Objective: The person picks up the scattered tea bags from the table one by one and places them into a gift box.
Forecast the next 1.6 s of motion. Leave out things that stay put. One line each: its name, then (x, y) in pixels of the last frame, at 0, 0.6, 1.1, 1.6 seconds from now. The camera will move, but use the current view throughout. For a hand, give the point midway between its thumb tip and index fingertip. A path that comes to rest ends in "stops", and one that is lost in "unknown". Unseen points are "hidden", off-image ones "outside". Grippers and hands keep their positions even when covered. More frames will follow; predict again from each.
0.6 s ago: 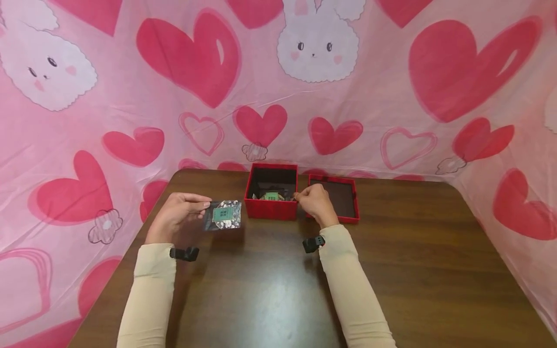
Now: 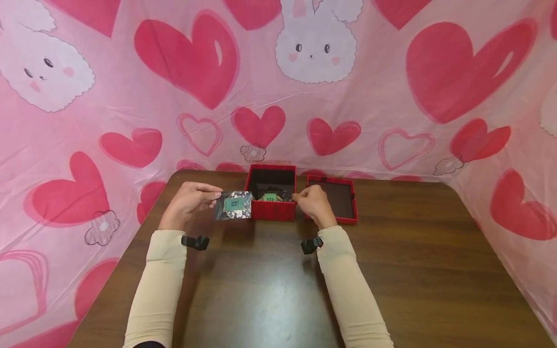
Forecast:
silver tea bag with green label: (234, 205) (243, 195) (252, 188) (260, 184)
left hand: (218, 193) (226, 184) (236, 177) (244, 174)

